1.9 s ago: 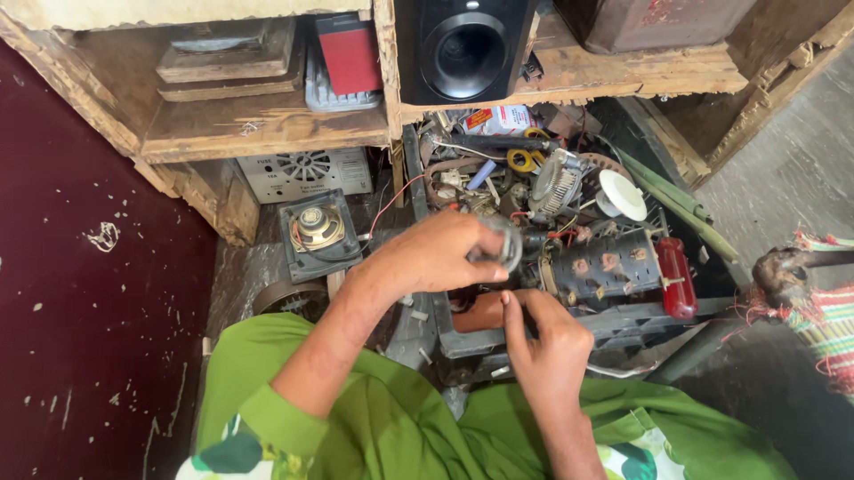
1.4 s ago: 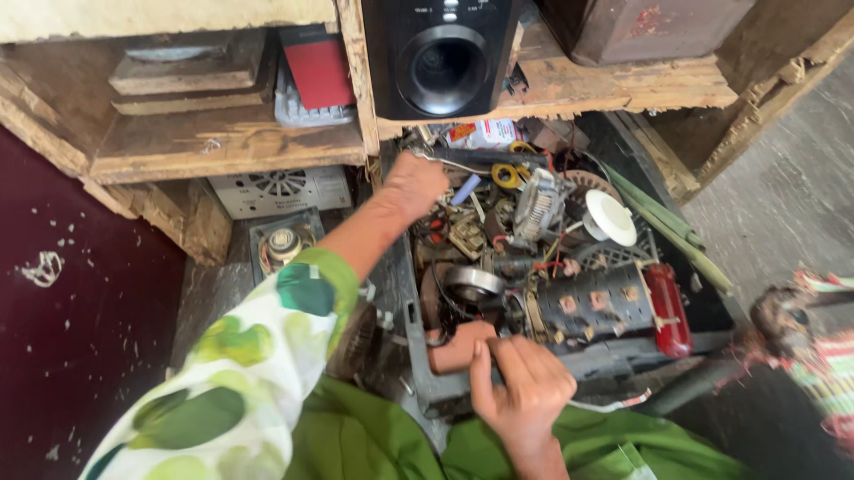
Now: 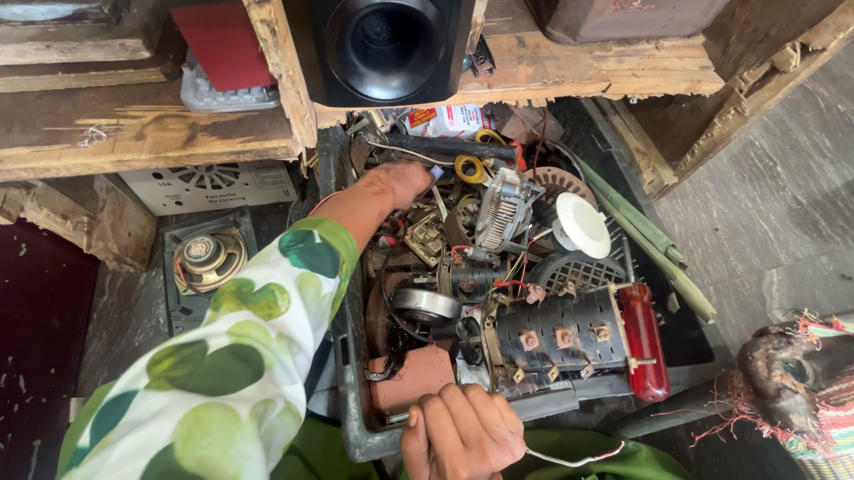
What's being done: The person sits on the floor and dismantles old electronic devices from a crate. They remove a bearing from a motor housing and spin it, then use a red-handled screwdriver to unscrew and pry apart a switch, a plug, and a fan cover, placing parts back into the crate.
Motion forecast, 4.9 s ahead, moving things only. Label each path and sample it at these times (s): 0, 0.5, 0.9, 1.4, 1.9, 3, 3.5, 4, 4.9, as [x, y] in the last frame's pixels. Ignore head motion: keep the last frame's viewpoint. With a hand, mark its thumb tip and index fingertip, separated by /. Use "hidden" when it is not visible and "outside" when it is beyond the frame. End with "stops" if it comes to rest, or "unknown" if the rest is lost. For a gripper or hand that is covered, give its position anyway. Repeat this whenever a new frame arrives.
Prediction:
white two-pin plug: hidden [456, 237] [418, 311] [391, 328] [393, 330] [374, 410] [392, 359] [359, 450] hidden
red screwdriver handle: [642, 341] [642, 341] [642, 341] [629, 326] [727, 392] [450, 342] [440, 354] outside [546, 463]
metal screwdriver shaft: hidden hidden hidden hidden outside [396, 322] [401, 317] [396, 393] outside
left hand: [402, 199]/[429, 185] [445, 241]/[452, 199] [404, 325]/[394, 277] [377, 330]/[369, 277] [378, 331]/[370, 270] [404, 333]/[423, 358] [399, 299]/[415, 319] [407, 341]/[461, 368] outside
right hand: [416, 403]/[427, 406] [413, 437]/[427, 448] outside [581, 439]/[622, 397] outside [361, 479]/[385, 445] outside/[418, 455] outside outside

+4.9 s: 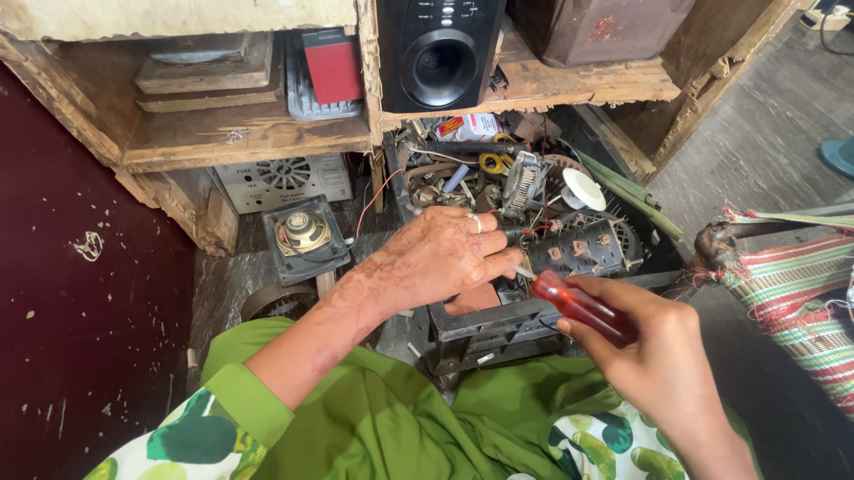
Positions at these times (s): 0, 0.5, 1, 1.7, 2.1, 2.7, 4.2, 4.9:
white two-pin plug: hidden hidden [478, 257] [493, 264] [486, 268] [498, 271] [441, 201] [517, 164]
red screwdriver handle: [582, 307] [586, 315] [586, 338] [559, 360] [546, 351] [562, 349] [509, 308] [512, 255]
metal screwdriver shaft: [523, 272] [547, 271] [531, 232] [512, 250] [491, 244] [504, 244] [443, 188] [507, 113]
left hand: [485, 273]/[506, 256] [524, 273]/[552, 253] [489, 185]/[487, 169] [482, 177]/[499, 204] [455, 182]/[478, 211] [464, 176]/[488, 207] [414, 116]/[435, 149] [489, 43]/[523, 83]
right hand: [567, 323]/[574, 281] [583, 334]/[570, 312] [585, 349]/[568, 322] [567, 348]/[527, 337] [538, 350]/[526, 339] [537, 350]/[565, 316] [485, 324]/[504, 282] [494, 269]/[516, 244]

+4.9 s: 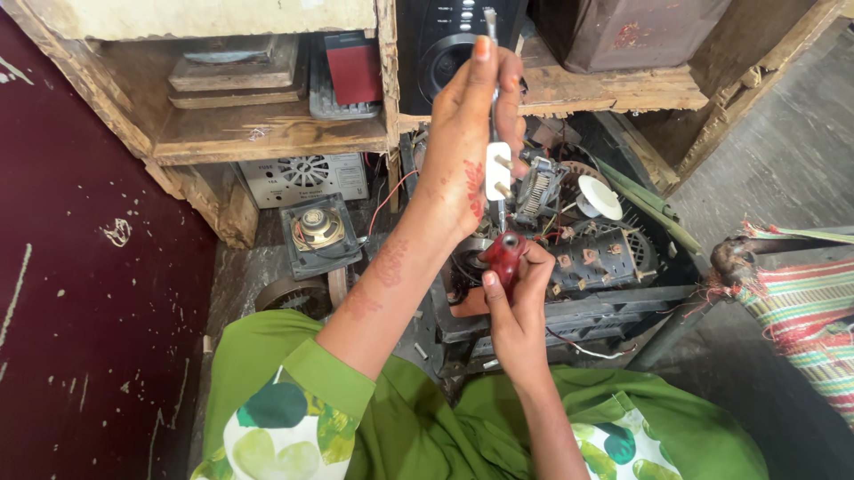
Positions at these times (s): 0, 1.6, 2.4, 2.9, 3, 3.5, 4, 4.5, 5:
white two-pin plug: [498, 171] [539, 232] [450, 290] [443, 294] [440, 284] stops
red screwdriver handle: [503, 261] [514, 264] [505, 273] [507, 268] [507, 268] [536, 251] [522, 256] [508, 242] [514, 237]
metal screwdriver shaft: [495, 120] hidden [548, 176] [560, 174] [562, 176] [568, 153] [531, 158] [524, 151] [562, 147]
left hand: [476, 50]/[513, 91] [564, 168]/[568, 174] [457, 216]/[452, 226] [482, 244]/[473, 232] [477, 232]/[469, 223] [569, 114]/[613, 130] [534, 105]/[547, 150] [531, 105]/[537, 151] [556, 127]/[556, 169]
right hand: [487, 275]/[510, 250] [487, 254]/[490, 248] [486, 246]/[490, 265] [490, 244]/[490, 261] [490, 244]/[490, 261] [512, 238]/[515, 247] [502, 246]/[508, 237] [485, 234]/[491, 249] [497, 235]/[507, 252]

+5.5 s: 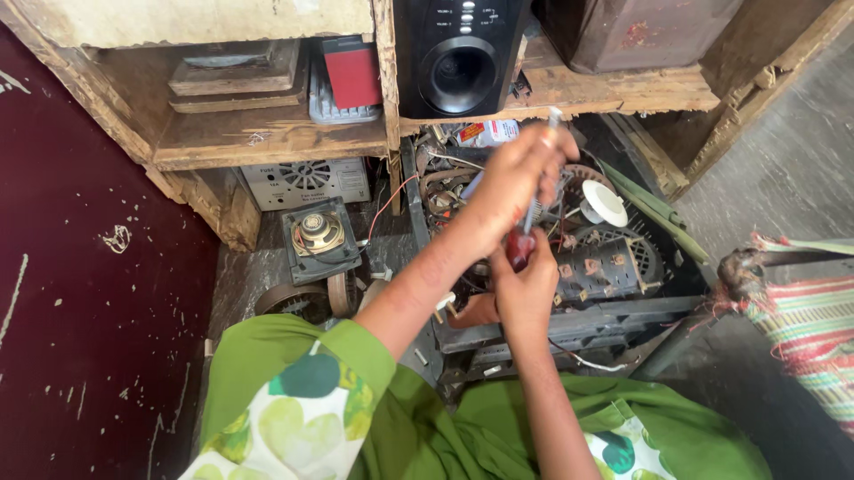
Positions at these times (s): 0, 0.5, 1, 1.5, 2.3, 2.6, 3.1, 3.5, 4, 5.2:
white two-pin plug: [444, 304] [444, 304] [444, 304] [444, 304] [459, 230] [469, 171] stops
red screwdriver handle: [519, 248] [521, 245] [524, 248] [535, 243] [535, 240] [517, 240] [500, 238] [501, 251] [505, 273] [503, 247]
metal screwdriver shaft: [540, 173] [545, 173] [549, 172] [559, 174] [576, 168] [536, 168] [505, 168] [475, 197] [474, 208] [474, 198]
left hand: [550, 129]/[564, 159] [546, 106]/[550, 145] [571, 130]/[564, 164] [461, 249]/[470, 208] [453, 259]/[462, 221] [486, 188]/[486, 174] [471, 191]/[474, 183] [451, 166]/[469, 171] [446, 167]/[463, 168] [452, 164]/[466, 163]
right hand: [496, 243]/[510, 246] [500, 241]/[508, 250] [501, 241]/[500, 264] [505, 237]/[507, 259] [509, 238]/[518, 231] [497, 244]/[510, 231] [483, 248]/[497, 227] [488, 257]/[505, 228] [503, 264]/[504, 254] [509, 244]/[511, 224]

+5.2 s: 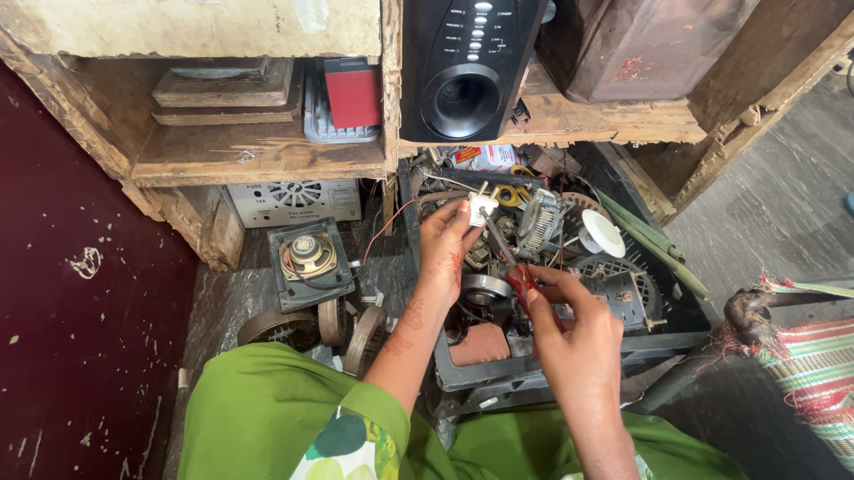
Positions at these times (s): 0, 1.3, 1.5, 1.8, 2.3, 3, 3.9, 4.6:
white two-pin plug: [480, 208] [489, 218] [483, 218] [468, 210] [472, 210] [455, 203] [455, 213] [467, 283]
red screwdriver handle: [528, 293] [554, 308] [535, 288] [508, 284] [531, 283] [562, 283] [527, 269] [532, 269]
metal screwdriver shaft: [498, 239] [507, 247] [509, 261] [489, 252] [494, 237] [570, 194] [522, 212] [528, 210]
left hand: [467, 197]/[479, 196] [481, 210]/[480, 205] [481, 211]/[482, 204] [471, 204]/[473, 195] [465, 200]/[472, 192] [456, 209]/[452, 192] [457, 210]/[457, 200] [476, 276]/[484, 268]
right hand: [536, 292]/[537, 268] [538, 279]/[533, 292] [533, 287]/[542, 289] [523, 300]/[541, 291] [508, 250]/[543, 260] [544, 271]/[551, 266] [520, 275]/[538, 266] [523, 272]/[539, 267]

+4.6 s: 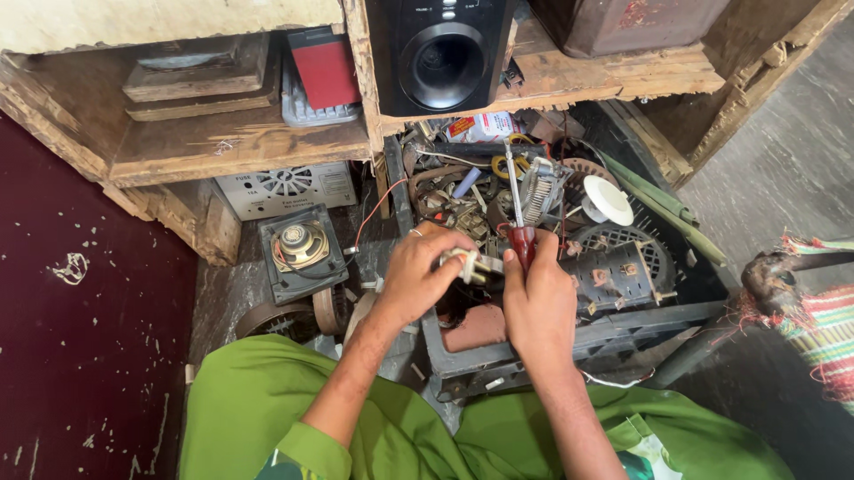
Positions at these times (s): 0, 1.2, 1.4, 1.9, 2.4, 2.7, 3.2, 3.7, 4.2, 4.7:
white two-pin plug: [463, 264] [464, 342] stops
red screwdriver handle: [522, 248] [530, 231] [538, 229] [542, 240] [543, 245] [546, 245] [552, 244] [555, 245] [589, 243] [589, 248]
metal screwdriver shaft: [514, 183] [526, 165] [543, 157] [564, 155] [562, 167] [565, 172] [572, 174] [573, 175] [648, 177] [653, 177]
left hand: [461, 259]/[471, 249] [457, 147]/[470, 140] [470, 158]/[475, 156] [482, 179]/[494, 162] [475, 165]/[480, 155] [481, 148]/[477, 152] [472, 176]/[475, 164] [462, 180]/[451, 140] [499, 192]/[516, 173] [508, 197]/[510, 182]
right hand: [512, 252]/[530, 245] [517, 233]/[529, 223] [523, 227]/[533, 220] [538, 225]/[542, 211] [534, 235]/[543, 220] [537, 239]/[546, 222] [542, 244]/[550, 229] [543, 249]/[551, 233] [605, 221]/[560, 254] [587, 246]/[597, 225]

